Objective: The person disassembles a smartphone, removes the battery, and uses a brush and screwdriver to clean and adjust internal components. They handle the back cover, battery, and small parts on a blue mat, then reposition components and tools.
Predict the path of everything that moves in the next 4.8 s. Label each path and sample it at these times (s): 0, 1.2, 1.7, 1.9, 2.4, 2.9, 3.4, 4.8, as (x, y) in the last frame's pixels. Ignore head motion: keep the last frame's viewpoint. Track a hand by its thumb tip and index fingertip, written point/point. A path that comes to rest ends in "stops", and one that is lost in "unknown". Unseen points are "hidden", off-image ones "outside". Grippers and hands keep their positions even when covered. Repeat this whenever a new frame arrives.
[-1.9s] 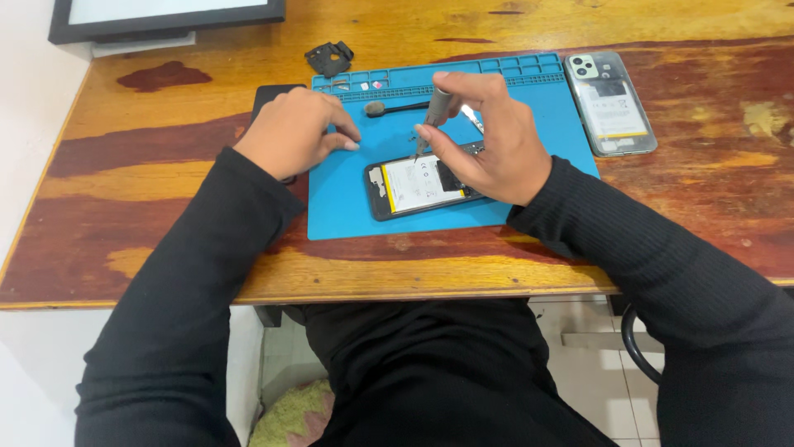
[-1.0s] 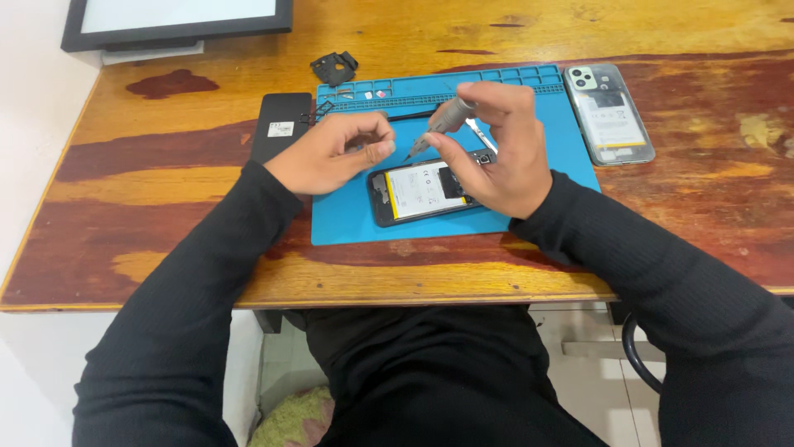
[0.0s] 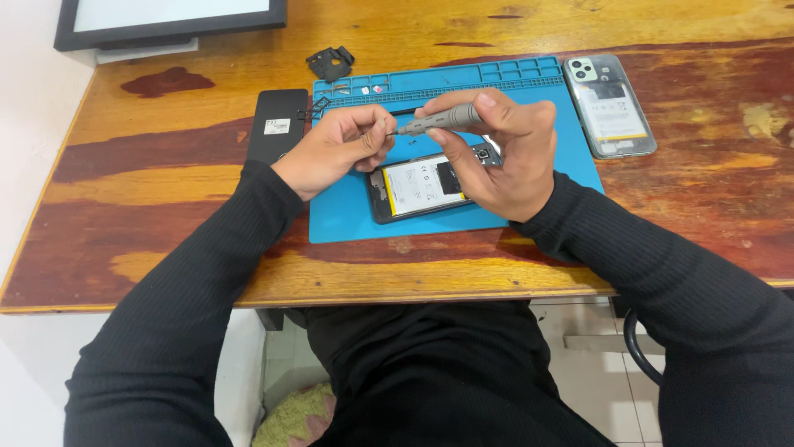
gray precision screwdriver: (444, 119) (452, 112) (452, 115) (451, 116) (454, 114) (452, 116) (451, 118) (412, 158)
left hand: (387, 125)/(389, 145) (386, 125)/(388, 147) (387, 128)/(387, 147) (387, 128)/(388, 147) (385, 123)/(386, 141) (386, 119)/(382, 143) (384, 119)/(380, 144) (386, 160)/(386, 195)
right hand: (437, 133)/(481, 97) (449, 125)/(499, 90) (450, 128)/(499, 95) (448, 129)/(496, 94) (450, 127)/(501, 97) (447, 128)/(496, 93) (445, 132)/(495, 93) (414, 170)/(424, 126)

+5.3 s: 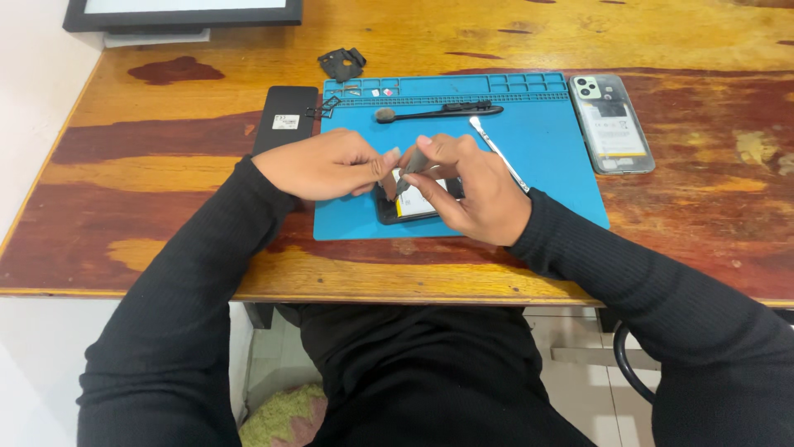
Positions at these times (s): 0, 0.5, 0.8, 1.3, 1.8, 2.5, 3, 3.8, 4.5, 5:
gray precision screwdriver: (413, 166) (404, 171) (396, 168) (384, 170) (389, 167) (405, 162) (525, 41) (509, 57) (488, 86) (475, 100)
left hand: (396, 158)/(385, 202) (388, 146)/(386, 196) (369, 110)/(372, 166) (381, 118)/(385, 141) (399, 142)/(414, 135) (404, 149)/(404, 138) (389, 144)/(382, 139) (398, 150)/(386, 145) (387, 135)/(379, 129) (398, 147)/(387, 143)
right hand: (414, 179)/(419, 142) (407, 187)/(404, 151) (410, 174)/(407, 154) (402, 178)/(387, 152) (405, 180)/(391, 148) (413, 177)/(415, 139) (516, 55)/(544, 19) (502, 68)/(526, 28) (485, 91)/(506, 48) (472, 111)/(496, 66)

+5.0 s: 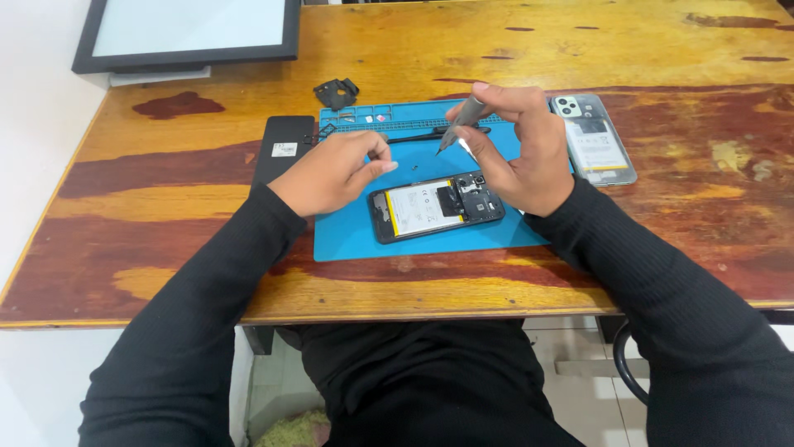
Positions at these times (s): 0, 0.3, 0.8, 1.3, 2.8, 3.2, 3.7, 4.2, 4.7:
gray precision screwdriver: (462, 120) (462, 123) (455, 148) (465, 139) (450, 146) (411, 153) (392, 165) (375, 169) (366, 170)
left hand: (392, 166)/(381, 162) (395, 159)/(390, 166) (393, 139)/(386, 168) (396, 152)/(386, 172) (396, 164)/(391, 176) (366, 140)/(371, 186) (368, 147)/(366, 197) (362, 140)/(362, 184) (358, 133)/(354, 158)
right hand: (460, 130)/(479, 90) (461, 134)/(488, 98) (445, 164)/(481, 131) (460, 154)/(509, 124) (449, 157)/(487, 134) (407, 166)/(426, 136) (397, 178)/(404, 146) (385, 187)/(383, 160) (364, 166)/(357, 146)

